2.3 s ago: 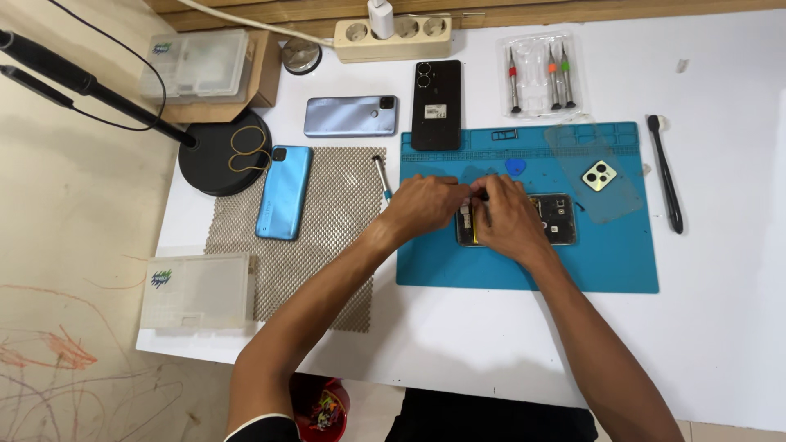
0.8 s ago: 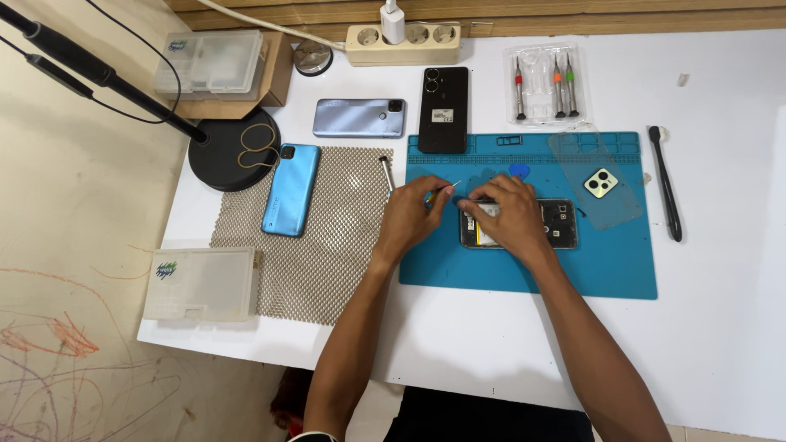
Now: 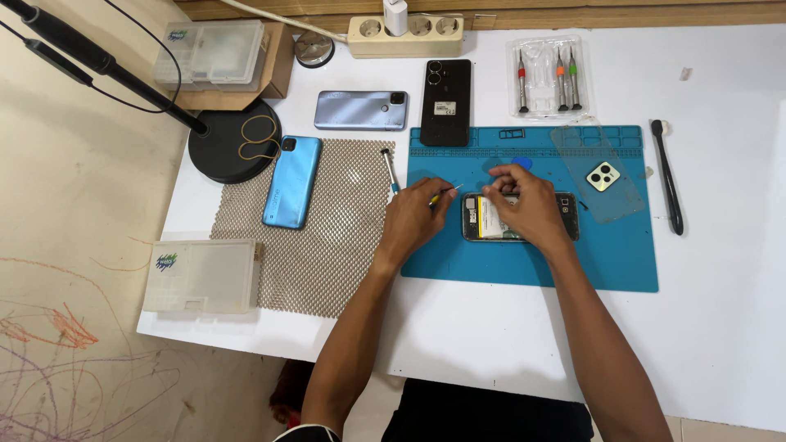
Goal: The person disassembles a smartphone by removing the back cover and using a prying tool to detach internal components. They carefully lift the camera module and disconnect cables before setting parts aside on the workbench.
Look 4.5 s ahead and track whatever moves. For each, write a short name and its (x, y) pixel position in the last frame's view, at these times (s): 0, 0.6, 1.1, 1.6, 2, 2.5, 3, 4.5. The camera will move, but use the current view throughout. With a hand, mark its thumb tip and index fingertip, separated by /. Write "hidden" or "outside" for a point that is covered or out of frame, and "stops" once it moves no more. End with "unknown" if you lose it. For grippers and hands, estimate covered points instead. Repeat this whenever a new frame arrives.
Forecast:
opened smartphone with exposed battery: (519, 217) (519, 217) (519, 217) (519, 217) (518, 218) (519, 201) (518, 178) (502, 211)
yellow-banded precision screwdriver: (438, 196) hidden hidden (467, 189) (435, 190) (441, 192) (440, 189) (423, 179)
left hand: (454, 193)/(449, 190) (473, 193)/(468, 196) (477, 190)/(475, 196) (486, 191)/(483, 186) (453, 187)/(449, 181) (465, 191)/(447, 210) (474, 197)/(446, 198) (431, 183)/(424, 200)
right hand: (483, 191)/(489, 176) (496, 194)/(495, 179) (510, 195)/(502, 178) (499, 188)/(498, 172) (492, 255)/(499, 191) (493, 232)/(527, 167) (550, 166)/(563, 154) (528, 195)/(548, 172)

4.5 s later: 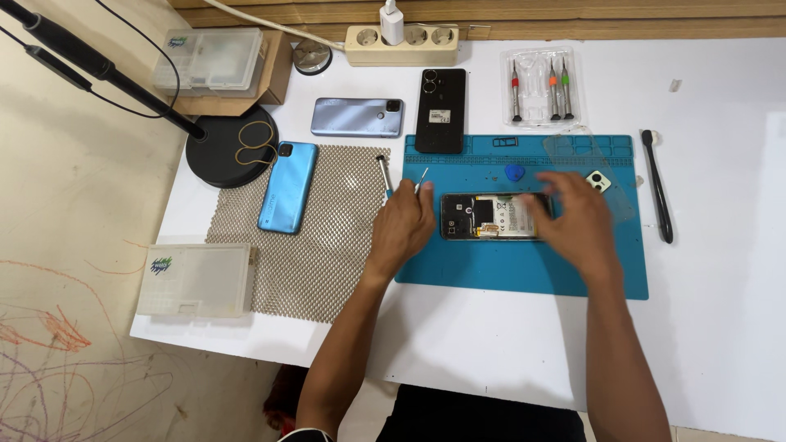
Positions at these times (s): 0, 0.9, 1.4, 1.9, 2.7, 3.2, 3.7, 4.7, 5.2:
opened smartphone with exposed battery: (496, 217) (495, 223) (480, 239) stops
left hand: (426, 189)/(419, 206) (438, 211)/(438, 204) (442, 218)/(444, 201) (456, 228)/(448, 204) (454, 226)/(450, 202) (455, 220)/(450, 202) (456, 225)/(452, 207) (455, 224)/(447, 200) (451, 221)/(450, 195)
right hand: (521, 202)/(540, 179) (452, 214)/(483, 175) (459, 209)/(489, 181) (460, 228)/(470, 190) (459, 223)/(470, 188) (459, 222)/(470, 187) (457, 216)/(470, 187) (458, 230)/(471, 189) (457, 215)/(472, 188)

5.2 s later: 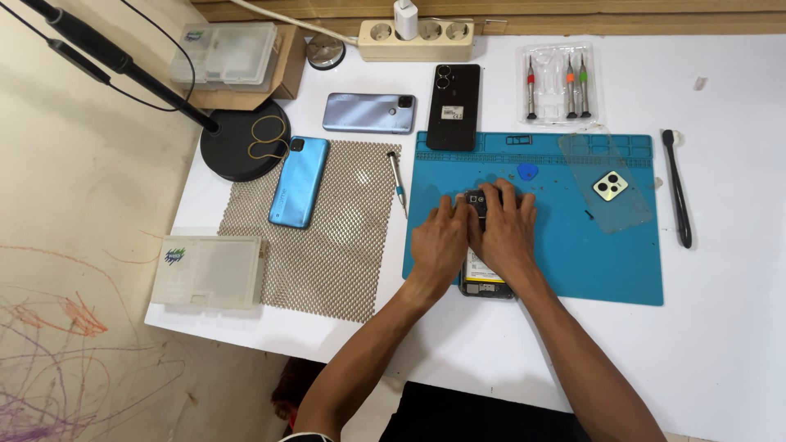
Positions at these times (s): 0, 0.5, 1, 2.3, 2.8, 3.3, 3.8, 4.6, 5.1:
opened smartphone with exposed battery: (488, 244) (487, 244) (487, 245) (486, 244) (488, 239) (493, 236) (497, 235) (502, 235) (503, 237)
left hand: (459, 221)/(459, 195) (457, 209)/(459, 193) (452, 201)/(462, 190) (448, 202)/(451, 195) (458, 217)/(455, 195) (453, 222)/(452, 199) (457, 220)/(454, 198) stops
right hand: (466, 215)/(482, 187) (466, 215)/(482, 189) (465, 214)/(480, 188) (478, 175)/(482, 182) (463, 230)/(505, 180) (471, 233)/(485, 180) (465, 218)/(480, 182) stops

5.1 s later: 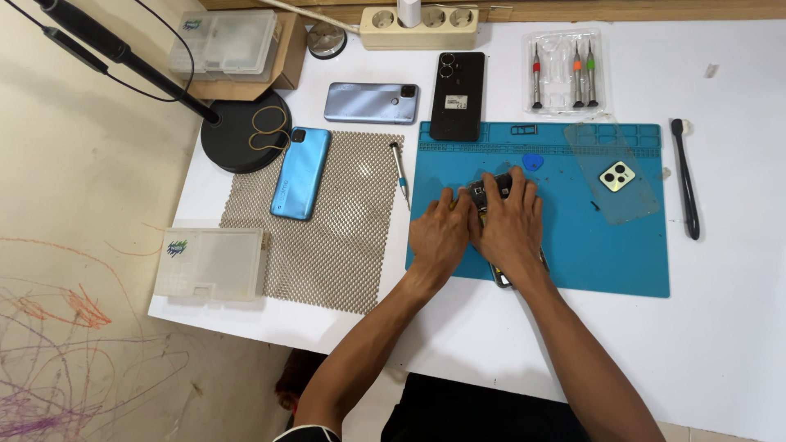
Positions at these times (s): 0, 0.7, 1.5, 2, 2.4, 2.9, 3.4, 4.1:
opened smartphone with exposed battery: (507, 231) (505, 231) (504, 232) (504, 231) (504, 230) (505, 231) (504, 231) (524, 215)
left hand: (463, 209)/(461, 190) (464, 206)/(463, 186) (463, 207)/(462, 189) (463, 209)/(460, 192) (460, 213)/(458, 193) (465, 210)/(460, 192) (463, 211)/(460, 192) (452, 221)/(456, 203)

